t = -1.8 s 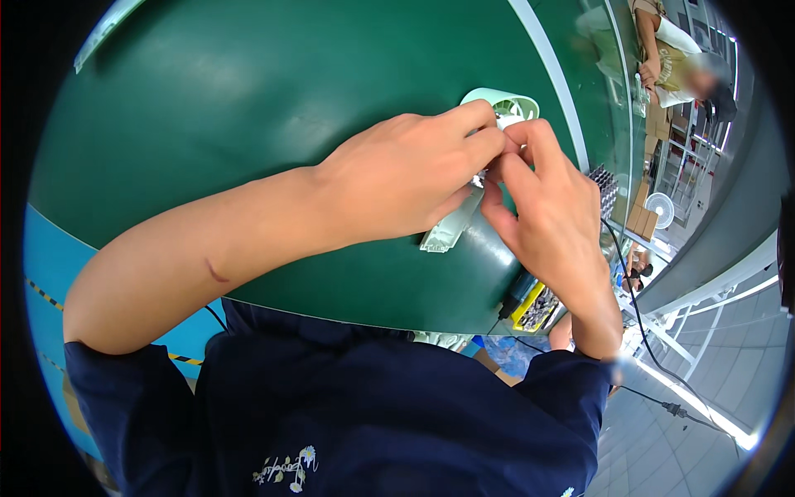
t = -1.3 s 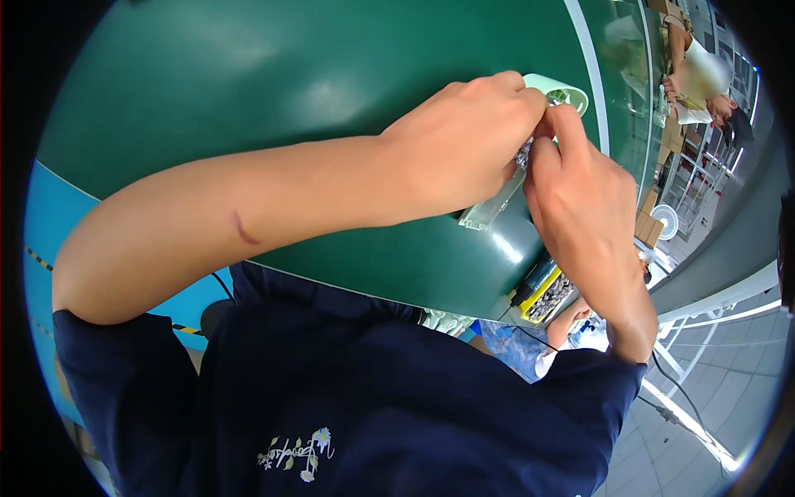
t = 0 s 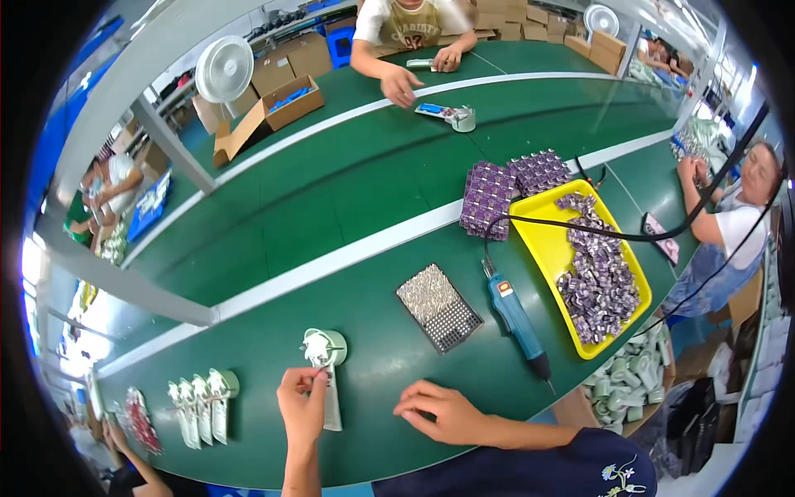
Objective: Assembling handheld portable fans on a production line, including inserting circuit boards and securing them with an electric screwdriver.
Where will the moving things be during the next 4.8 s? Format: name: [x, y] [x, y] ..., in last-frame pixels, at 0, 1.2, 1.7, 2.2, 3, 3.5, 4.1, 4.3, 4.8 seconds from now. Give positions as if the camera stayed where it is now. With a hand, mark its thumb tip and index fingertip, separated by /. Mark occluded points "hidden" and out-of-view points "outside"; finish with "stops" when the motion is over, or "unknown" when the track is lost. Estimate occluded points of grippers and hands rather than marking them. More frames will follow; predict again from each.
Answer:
mint green handheld fan housing: [328, 375] [315, 158] stops
mint green handheld fan housing: [221, 403] [221, 403] [231, 389] [237, 391] [240, 400] [279, 410] [381, 390] [381, 392] [417, 389]
left hand: [319, 373]/[316, 378] [268, 405]/[251, 397] [223, 397]/[216, 396] [234, 393]/[221, 394] [234, 400]/[230, 398] [261, 406]/[262, 406] [365, 379]/[370, 379] [360, 385]/[365, 381] [392, 391]/[394, 386]
right hand: [405, 415]/[397, 411] [444, 413]/[438, 414] [445, 411]/[442, 410] [444, 414]/[439, 414] [441, 417]/[437, 416] [445, 424]/[437, 420] [576, 239]/[574, 232] [574, 236]/[575, 230] [504, 322]/[486, 315]

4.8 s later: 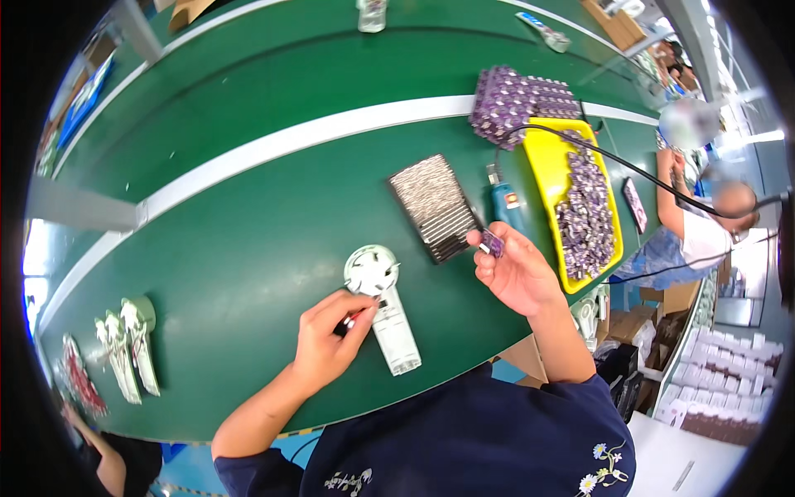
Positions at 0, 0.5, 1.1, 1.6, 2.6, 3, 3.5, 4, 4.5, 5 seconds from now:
small purple circuit board: [492, 244] [399, 302] [390, 307] [390, 311] [391, 309] [389, 308] [386, 312] stops
left hand: [368, 309]/[370, 302] [370, 305]/[370, 295] [371, 306]/[370, 295] [370, 308]/[370, 298] [380, 320]/[377, 310] [381, 320]/[376, 313] [379, 319]/[373, 305] stops
right hand: [511, 237]/[489, 226] [411, 312]/[399, 283] [401, 318]/[389, 300] [400, 321]/[388, 302] [396, 325]/[385, 299] [398, 320]/[395, 288] [394, 318]/[387, 297] [396, 320]/[386, 299] [392, 324]/[388, 290] [388, 326]/[390, 287]

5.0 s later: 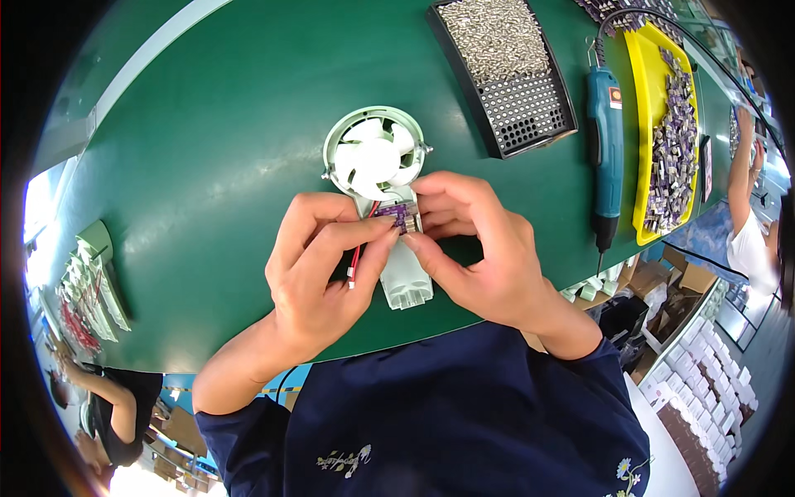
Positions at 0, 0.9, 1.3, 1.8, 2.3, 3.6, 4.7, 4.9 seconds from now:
mint green handheld fan housing: [390, 205] [386, 208] [395, 204] [384, 205] [388, 204] [407, 198] [404, 200] [397, 205]
small purple circuit board: [397, 217] [392, 216] [400, 212] [390, 210] [394, 210] [415, 207] [409, 204] [409, 206]
teal electric screwdriver: [606, 149] [606, 149] [726, 227] [741, 206] [731, 173] [581, 424] [608, 161] [608, 161]
left hand: [385, 230]/[380, 222] [380, 227]/[374, 222] [383, 226]/[377, 220] [376, 224]/[372, 217] [379, 224]/[375, 217] [394, 226]/[394, 212] [397, 213]/[381, 182] [400, 214]/[380, 181]
right hand: [406, 242]/[418, 181] [607, 150]/[625, 131] [738, 259]/[743, 187] unknown

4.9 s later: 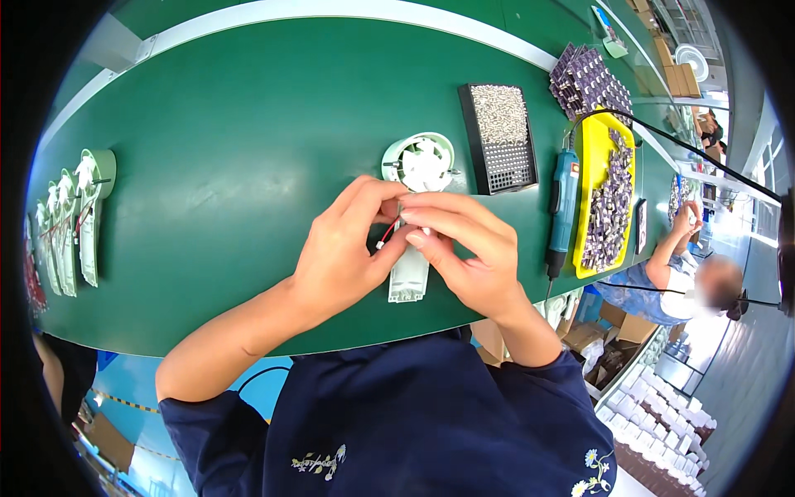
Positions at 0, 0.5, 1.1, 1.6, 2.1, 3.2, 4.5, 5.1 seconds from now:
mint green handheld fan housing: [414, 214] [415, 219] [417, 220] [427, 219] [440, 216] [427, 209] [459, 211] [474, 198]
small purple circuit board: [418, 219] [416, 222] [418, 220] [422, 219] [431, 216] hidden [449, 217] hidden
left hand: [407, 225]/[404, 194] [404, 228]/[402, 201] [404, 227]/[399, 202] [404, 229]/[402, 201] [410, 228]/[408, 203] [408, 232]/[405, 160] [416, 225]/[410, 160] [424, 218]/[400, 121]
right hand: [416, 235]/[411, 207] [432, 221]/[426, 200] [459, 199]/[460, 184] [454, 206]/[457, 196] [459, 224]/[451, 219] [417, 238]/[394, 226] [444, 226]/[439, 213] [453, 210]/[456, 200]

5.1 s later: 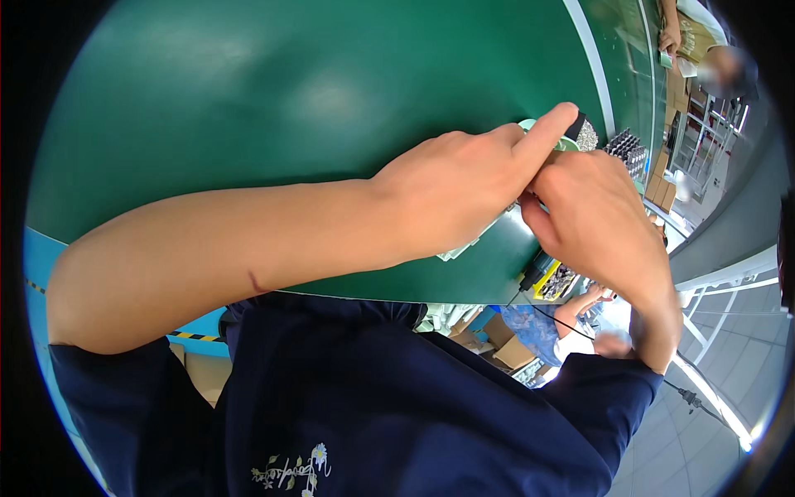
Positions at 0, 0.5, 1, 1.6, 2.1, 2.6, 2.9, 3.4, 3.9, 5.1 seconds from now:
mint green handheld fan housing: [507, 193] [516, 193] [526, 189] [481, 174] [567, 177] outside [676, 69] stops
small purple circuit board: hidden hidden hidden [519, 200] hidden hidden hidden hidden [735, 130] [735, 130]
left hand: [496, 193]/[554, 110] [499, 186]/[550, 119] [499, 191]/[550, 122] [490, 205]/[498, 175] [488, 126]/[496, 124] outside outside unknown
right hand: [533, 205]/[539, 198] [524, 211]/[535, 205] [529, 208]/[529, 197] [503, 218]/[493, 213] [471, 223]/[471, 215] [485, 224]/[481, 213] [470, 222]/[465, 218] [474, 221]/[473, 218] [468, 226]/[467, 221] [583, 210]/[588, 210]

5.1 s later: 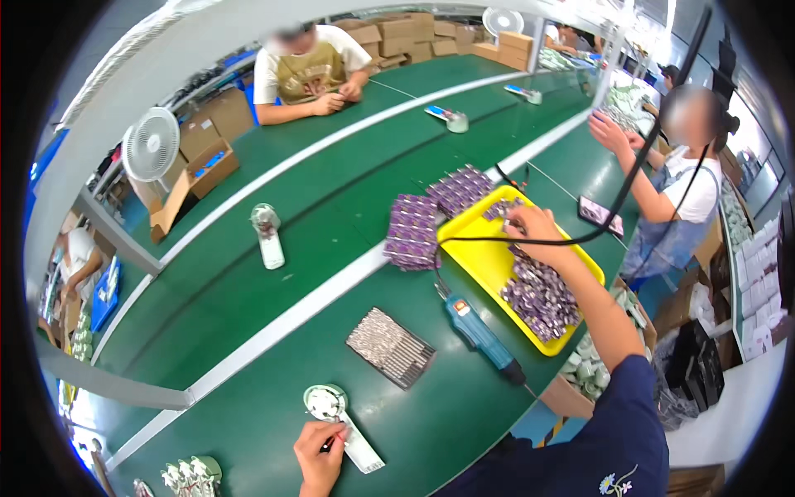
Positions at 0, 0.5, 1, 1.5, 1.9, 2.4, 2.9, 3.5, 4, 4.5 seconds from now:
small purple circuit board: hidden [474, 336] [366, 376] [381, 391] [353, 417] [362, 422] [355, 409] stops
teal electric screwdriver: [479, 335] [479, 335] [479, 335] [479, 335] [479, 335] [479, 335] [479, 335] [479, 335] [479, 335] [483, 318]
left hand: [343, 433]/[340, 427] [352, 432]/[353, 422] [337, 425]/[344, 420] [341, 420]/[347, 412] [340, 419]/[339, 414] [337, 418]/[339, 413] [339, 417]/[336, 412] [340, 417]/[338, 412] [345, 422]/[341, 416] [355, 424]/[348, 418]
right hand: [510, 231]/[512, 221] [481, 341]/[472, 323] [376, 375]/[359, 362] [382, 392]/[366, 386] [370, 414]/[346, 414] [377, 424]/[355, 409] [368, 412]/[347, 403] [367, 415]/[354, 408] [364, 415]/[348, 408] [479, 332]/[491, 299]

